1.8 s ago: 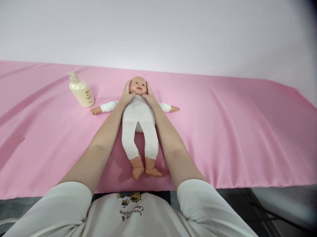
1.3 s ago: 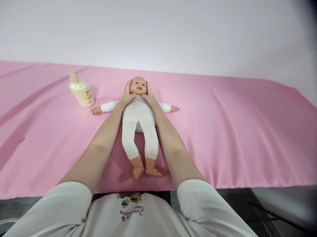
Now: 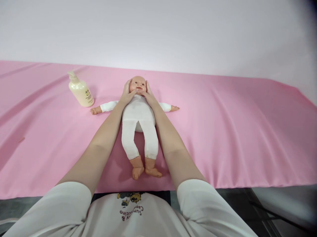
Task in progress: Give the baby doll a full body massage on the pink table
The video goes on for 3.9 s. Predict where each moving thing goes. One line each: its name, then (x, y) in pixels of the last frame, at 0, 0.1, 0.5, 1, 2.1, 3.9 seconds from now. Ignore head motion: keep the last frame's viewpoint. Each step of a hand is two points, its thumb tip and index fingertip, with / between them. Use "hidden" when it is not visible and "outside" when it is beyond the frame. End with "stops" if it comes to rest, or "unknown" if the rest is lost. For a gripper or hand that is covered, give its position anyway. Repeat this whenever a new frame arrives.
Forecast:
left hand: (137, 90)/(132, 79) (135, 87)/(132, 80) (131, 85)/(132, 81) (130, 85)/(133, 80) (137, 87)/(131, 79) (136, 88)/(133, 79)

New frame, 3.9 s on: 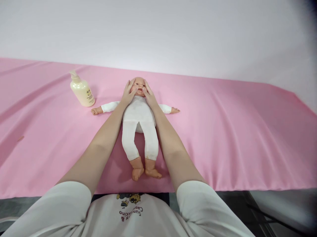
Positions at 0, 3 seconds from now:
left hand: (137, 89)/(135, 80) (76, 71)/(86, 71)
right hand: (143, 86)/(144, 79) (139, 104)/(139, 100)

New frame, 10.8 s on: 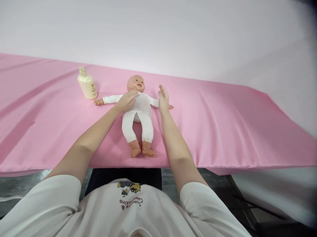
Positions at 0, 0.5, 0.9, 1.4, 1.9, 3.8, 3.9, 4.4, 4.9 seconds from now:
left hand: (137, 100)/(140, 97) (130, 100)/(130, 94) (121, 98)/(120, 97) (122, 99)/(122, 97) (122, 98)/(122, 96) (119, 93)/(118, 92) (119, 94)/(117, 92) unknown
right hand: (160, 90)/(158, 85) (147, 99)/(147, 96) (146, 100)/(147, 96) (125, 117)/(121, 113) (127, 109)/(125, 105) (154, 98)/(166, 90) (154, 98)/(167, 90) (156, 98)/(171, 91) (156, 98)/(170, 88)

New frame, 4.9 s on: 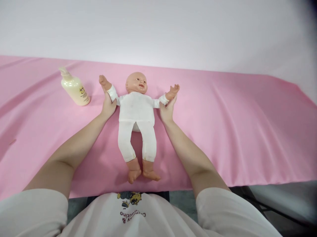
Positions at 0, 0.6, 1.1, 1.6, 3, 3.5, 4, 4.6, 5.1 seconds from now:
left hand: (120, 97)/(109, 83) (117, 96)/(111, 89) (124, 102)/(125, 92) (122, 99)/(121, 90) (121, 96)/(114, 85) (121, 100)/(120, 94) (120, 99)/(117, 100) (122, 100)/(121, 99) (122, 103)/(122, 98)
right hand: (160, 100)/(177, 86) (159, 99)/(170, 89) (152, 104)/(151, 95) (155, 102)/(160, 91) (158, 98)/(162, 92) (156, 104)/(157, 98) (154, 101)/(154, 98) (156, 101)/(158, 97) (156, 105)/(158, 103)

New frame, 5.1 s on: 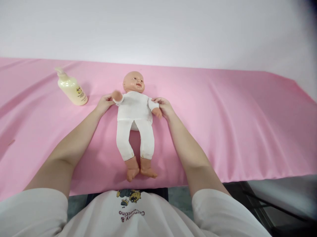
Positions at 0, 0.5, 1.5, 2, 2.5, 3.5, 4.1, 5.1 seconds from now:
left hand: (120, 102)/(119, 97) (119, 99)/(118, 98) (97, 91)/(98, 91) (130, 109)/(130, 101) (109, 90)/(101, 81) (98, 101)/(92, 101) (130, 133)/(117, 136) (127, 119)/(120, 116)
right hand: (153, 104)/(155, 102) (153, 100)/(153, 97) (157, 125)/(157, 126) (142, 134)/(142, 125) (145, 158)/(146, 145) (155, 122)/(153, 122) (163, 98)/(160, 98) (146, 104)/(146, 98)

